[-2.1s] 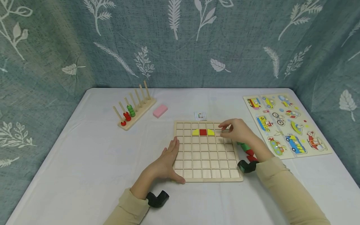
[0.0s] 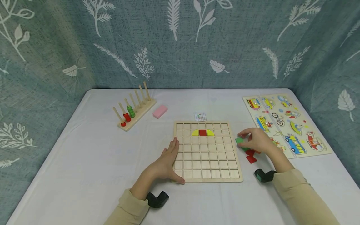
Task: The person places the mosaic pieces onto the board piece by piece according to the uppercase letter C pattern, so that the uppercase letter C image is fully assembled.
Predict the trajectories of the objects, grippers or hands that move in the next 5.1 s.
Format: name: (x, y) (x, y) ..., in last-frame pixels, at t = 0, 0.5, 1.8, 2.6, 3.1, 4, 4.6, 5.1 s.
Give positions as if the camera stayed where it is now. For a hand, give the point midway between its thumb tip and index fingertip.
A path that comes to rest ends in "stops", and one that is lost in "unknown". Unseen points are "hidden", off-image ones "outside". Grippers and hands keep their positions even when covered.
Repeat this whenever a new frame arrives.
green square tile: (240, 141) (239, 141) (237, 139) (232, 138) (225, 137) (213, 136) (205, 137) (200, 138)
right hand: (229, 140) (228, 140) (227, 138) (221, 139) (215, 137) (203, 137) (195, 138) (190, 139)

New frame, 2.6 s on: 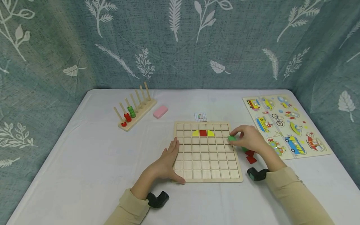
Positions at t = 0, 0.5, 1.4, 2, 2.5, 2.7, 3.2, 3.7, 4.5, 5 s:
green square tile: (232, 138) (226, 137) (213, 136) (205, 137) (200, 138) (198, 139) stops
right hand: (221, 139) (215, 137) (203, 137) (195, 138) (190, 139) (189, 139) (187, 140) (186, 140) (188, 137) (192, 137)

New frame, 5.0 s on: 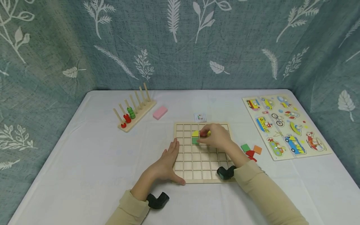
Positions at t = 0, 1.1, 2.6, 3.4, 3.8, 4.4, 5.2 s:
right hand: (191, 138) (207, 136) (226, 140) (234, 144) (236, 146) (237, 148) (232, 144)

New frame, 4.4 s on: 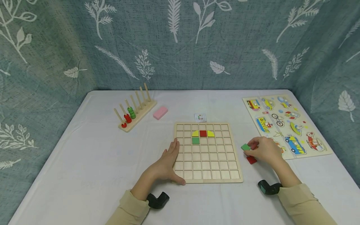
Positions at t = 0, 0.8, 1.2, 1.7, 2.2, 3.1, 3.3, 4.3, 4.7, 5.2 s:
green square tile: (246, 148) (241, 144) (237, 144) (227, 143) (220, 144) (207, 146) (204, 147) (198, 148) stops
right hand: (237, 148) (232, 144) (228, 143) (219, 143) (211, 144) (199, 146) (197, 147) (190, 148) stops

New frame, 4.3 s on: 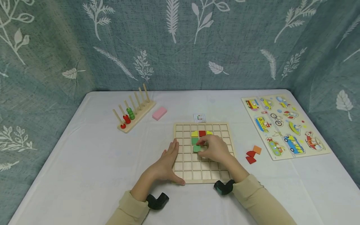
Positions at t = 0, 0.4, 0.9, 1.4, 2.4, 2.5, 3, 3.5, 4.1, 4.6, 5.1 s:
right hand: (190, 149) (189, 149) (188, 149) (188, 149) (195, 145) (195, 145) (204, 146) (211, 146) (220, 147) (226, 150) (231, 153)

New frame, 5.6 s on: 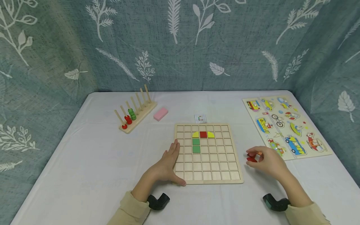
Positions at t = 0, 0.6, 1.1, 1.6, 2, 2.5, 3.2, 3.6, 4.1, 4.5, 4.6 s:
red quarter-circle tile: (251, 160) (252, 161) (252, 160) (252, 160) (252, 160) (252, 161) (249, 159) (245, 158) (237, 157) (231, 157) (229, 157)
right hand: (237, 156) (241, 159) (242, 161) (242, 161) (243, 161) (244, 161) (242, 159) (237, 157) (230, 157) (224, 156) (223, 157)

